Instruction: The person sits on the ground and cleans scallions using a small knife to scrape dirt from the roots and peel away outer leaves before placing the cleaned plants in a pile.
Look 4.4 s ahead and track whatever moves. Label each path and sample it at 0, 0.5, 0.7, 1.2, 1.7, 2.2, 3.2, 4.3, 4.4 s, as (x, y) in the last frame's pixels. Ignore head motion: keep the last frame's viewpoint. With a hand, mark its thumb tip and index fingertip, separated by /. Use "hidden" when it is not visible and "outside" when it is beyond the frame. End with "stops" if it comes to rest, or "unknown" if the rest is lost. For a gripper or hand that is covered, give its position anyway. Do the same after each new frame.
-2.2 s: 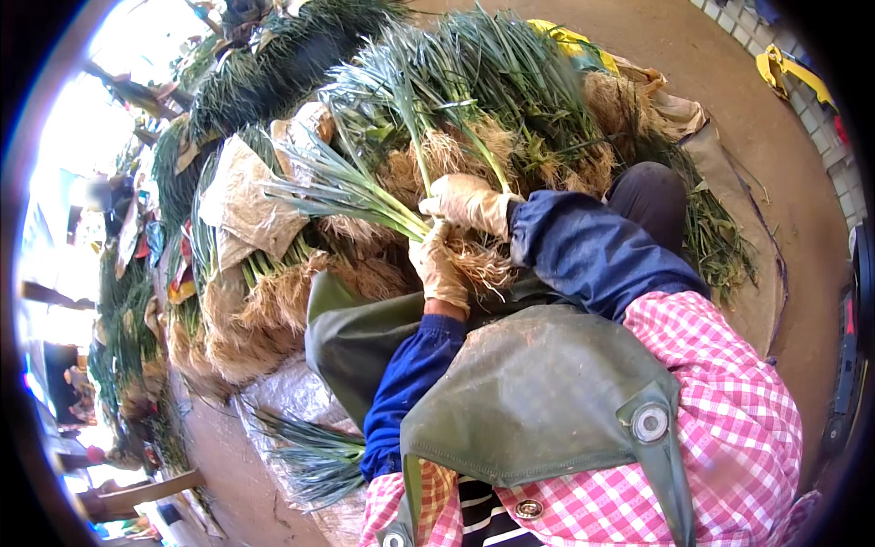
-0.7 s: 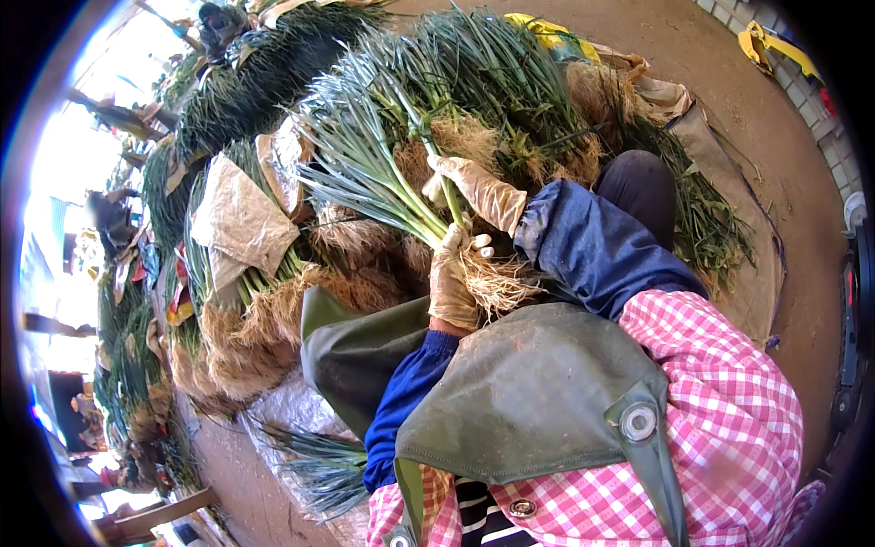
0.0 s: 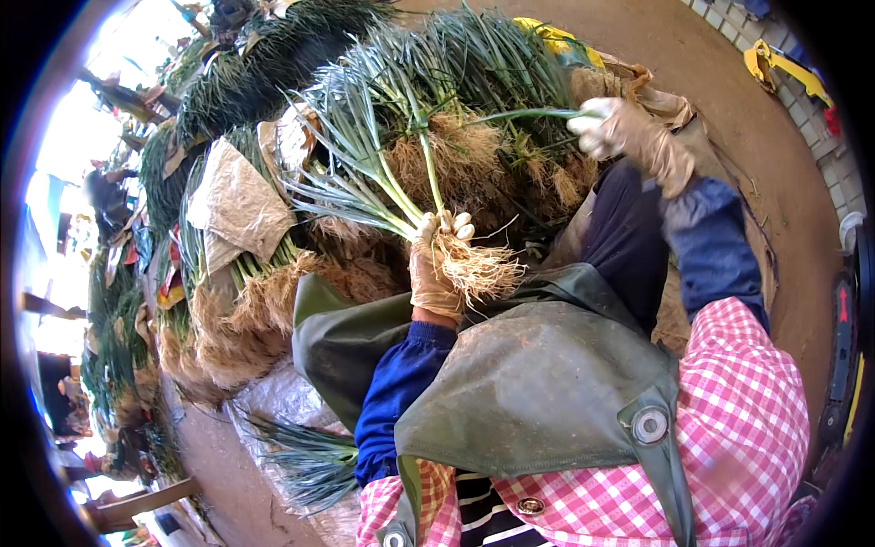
bunch of scallions: (417, 223) (427, 227) (424, 226) (423, 222) (363, 269) (312, 229) (340, 214) (319, 240) (318, 245)
clump of untrimmed scallions: hidden hidden hidden hidden hidden hidden (399, 112) (399, 50) (404, 58)
left hand: (429, 216)/(442, 215) (438, 216)/(455, 218) (436, 220)/(458, 215) (451, 219)/(464, 218) (389, 290)/(406, 282) (331, 214)/(339, 201) (373, 198)/(379, 192) (345, 216)/(349, 208) (343, 219)/(348, 211)
right hand: (571, 126)/(579, 130) (431, 216)/(441, 223) (445, 228)/(451, 225) (476, 259)/(487, 255) (429, 67)/(413, 79) (409, 96)/(424, 89) (652, 108)/(644, 96) (428, 34)/(436, 31) (444, 51)/(450, 48)

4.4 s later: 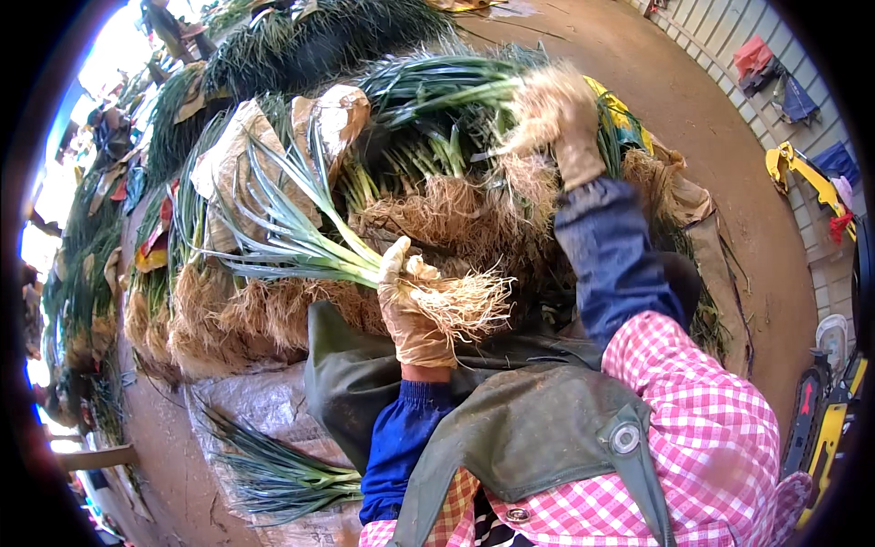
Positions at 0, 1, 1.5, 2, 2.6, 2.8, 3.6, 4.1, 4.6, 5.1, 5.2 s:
bunch of scallions: (362, 268) (343, 270) (277, 322) (270, 323) (292, 309) (284, 312) (235, 200) (410, 177) (428, 250) (441, 244) (432, 247)
crumpled beige sack: (332, 120) (332, 120) (290, 121) (288, 153) (343, 121) stops
clump of untrimmed scallions: (499, 93) (476, 137) (476, 137) (476, 137) (476, 137) hidden hidden hidden hidden hidden hidden
clump of untrimmed scallions: hidden hidden hidden (354, 174) (372, 137) (419, 70) (518, 133) (518, 133) (493, 134) (517, 169) (506, 192)
left hand: (399, 249)/(404, 240) (382, 260)/(394, 248) (319, 294)/(330, 293) (292, 310)/(307, 297) (320, 281)/(330, 273) (312, 282)/(322, 277) (359, 326)/(374, 316) (412, 259)/(423, 249) (466, 263)/(473, 255) (475, 254)/(482, 239) (468, 256)/(475, 241)
right hand: (537, 101)/(542, 99) (394, 142)/(387, 146) (290, 151)/(295, 152) (318, 243)/(303, 203) (379, 138)/(378, 145) (464, 44)/(462, 55) (540, 159)/(543, 158) (551, 149)/(562, 135) (489, 131)/(501, 130) (529, 174)/(519, 177) (520, 195)/(506, 195)

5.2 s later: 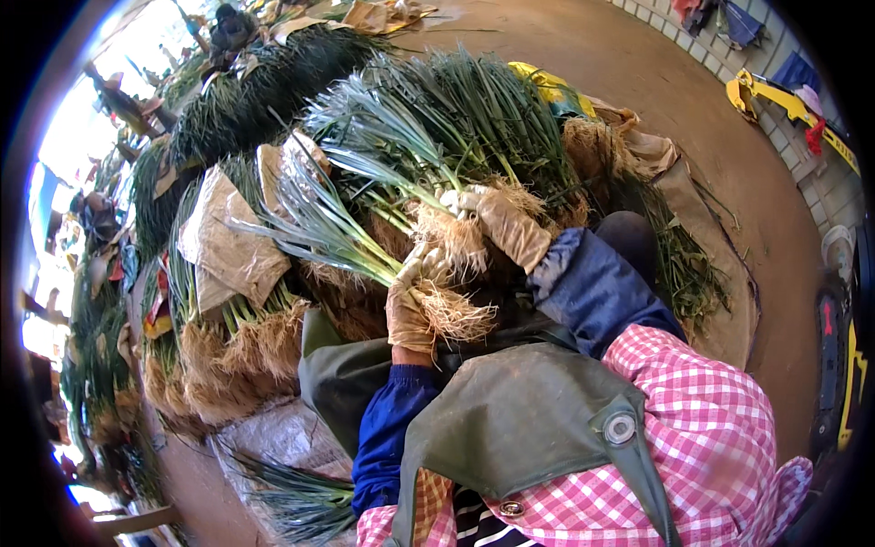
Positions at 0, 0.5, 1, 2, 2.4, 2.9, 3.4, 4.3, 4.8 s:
scallion outer leaf: hidden hidden hidden hidden hidden (370, 219) (423, 238) hidden hidden
left hand: (412, 265)/(418, 250) (416, 265)/(427, 248) (414, 271)/(416, 267) (407, 277)/(410, 271) (398, 292)/(413, 281) (391, 287)/(407, 268) (404, 271)/(411, 264) (387, 267)/(413, 259) (397, 268)/(404, 262)
right hand: (447, 197)/(436, 200) (422, 249)/(422, 254) (381, 234)/(390, 218) (423, 234)/(411, 244) (381, 244)/(364, 257) (395, 264)/(399, 265) (446, 283)/(449, 288) (407, 285)/(411, 272) (511, 329)/(506, 320)

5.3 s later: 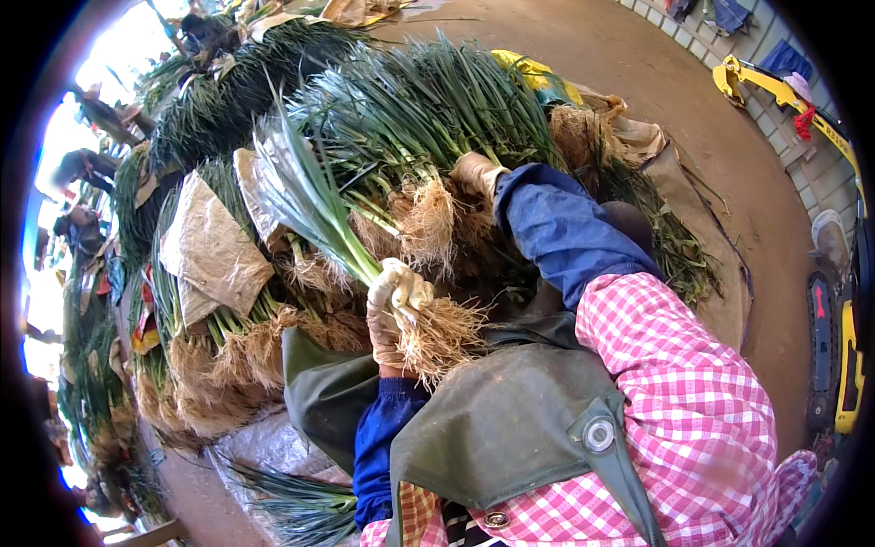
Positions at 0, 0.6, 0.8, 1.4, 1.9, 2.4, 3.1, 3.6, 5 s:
bunch of scallions: (362, 264) (370, 277) (367, 281) (365, 290) (359, 283) (362, 288) (344, 294) (342, 290) (359, 285)
scallion outer leaf: hidden hidden hidden hidden hidden (372, 225) (540, 174) hidden hidden
left hand: (366, 290)/(374, 290) (391, 278)/(406, 262) (397, 287)/(398, 272) (381, 295)/(388, 279) (380, 289)/(393, 273) (377, 289)/(384, 281) (369, 286)/(374, 276) (369, 280)/(374, 275) (375, 284)/(378, 275)
right hand: (421, 191)/(431, 193) (377, 231)/(386, 222) (382, 238)/(390, 224) (402, 233)/(400, 248) (344, 241)/(344, 243) (392, 255)/(386, 268) (572, 199)/(571, 209) (396, 175)/(410, 174) (355, 249)/(366, 238)

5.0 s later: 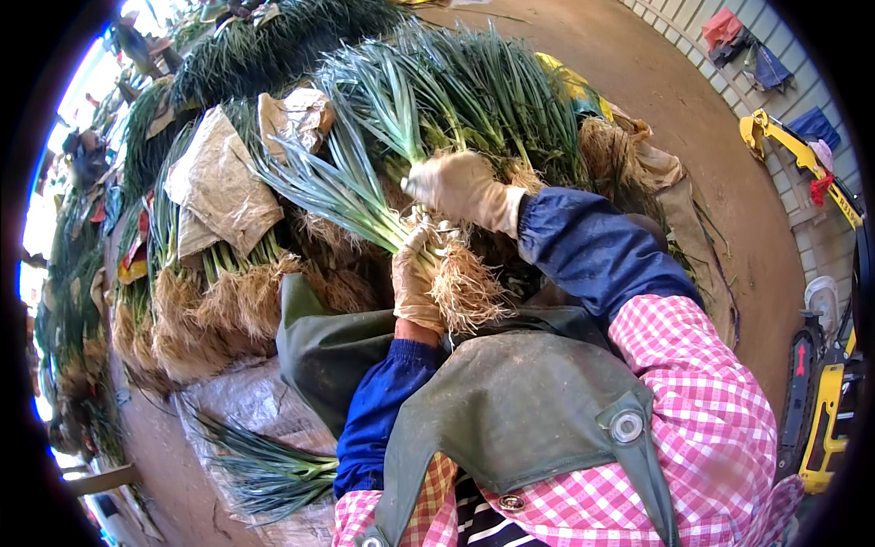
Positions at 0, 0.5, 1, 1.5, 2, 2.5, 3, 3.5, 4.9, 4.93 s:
bunch of scallions: (394, 230) (390, 232) (380, 243) (398, 237) (381, 237) (409, 236) (401, 239) (398, 242) (386, 242) (391, 240)
left hand: (409, 234)/(414, 225) (411, 236)/(424, 222) (411, 247)/(421, 235) (421, 234)/(430, 223) (405, 241)/(419, 223) (423, 248)/(430, 238) (425, 252)/(427, 248) (419, 253)/(429, 235) (413, 256)/(423, 253) (413, 253)/(424, 250)
right hand: (402, 191)/(415, 184) (504, 251)/(495, 232) (418, 181)/(408, 182) (416, 209)/(415, 215) (457, 140)/(452, 147) (420, 190)/(411, 213) (418, 215)/(424, 212) (473, 146)/(451, 150) (364, 156)/(369, 156) (366, 157)/(372, 155)

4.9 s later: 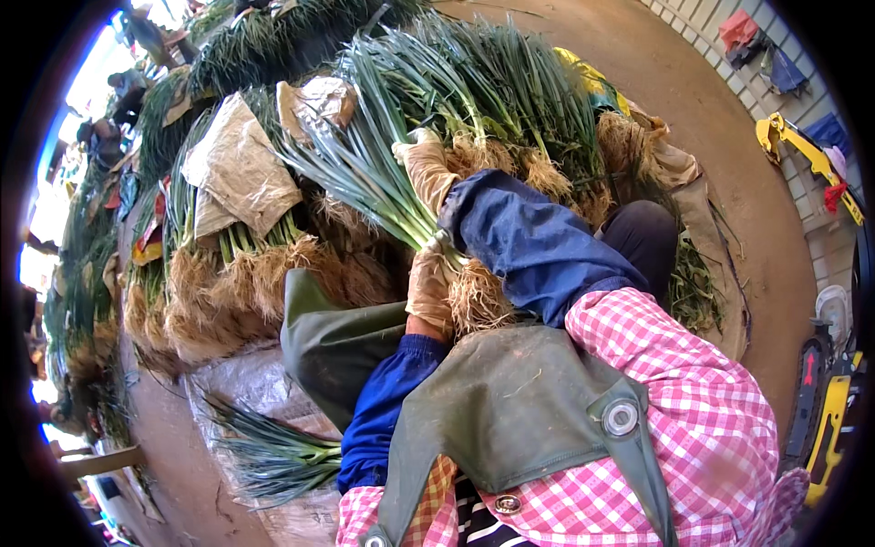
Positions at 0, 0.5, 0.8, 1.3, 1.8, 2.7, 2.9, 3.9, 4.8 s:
long scallion leaf: (394, 120) (454, 143) (444, 182) (415, 238) (435, 295) hidden hidden hidden hidden
left hand: (434, 235)/(445, 233) (444, 227)/(454, 214) (448, 229)/(462, 215) (429, 230)/(448, 225) (428, 223)/(437, 219) (435, 226)/(449, 219) (432, 226)/(445, 220) (409, 253)/(418, 247) (450, 236)/(445, 218)
right hand: (391, 142)/(397, 140) (490, 183)/(482, 194) (503, 217)/(499, 230) (474, 267)/(473, 259) (520, 300)/(519, 292) (457, 263)/(464, 260) (511, 293)/(518, 286) (506, 305)/(500, 307) (440, 263)/(434, 261)

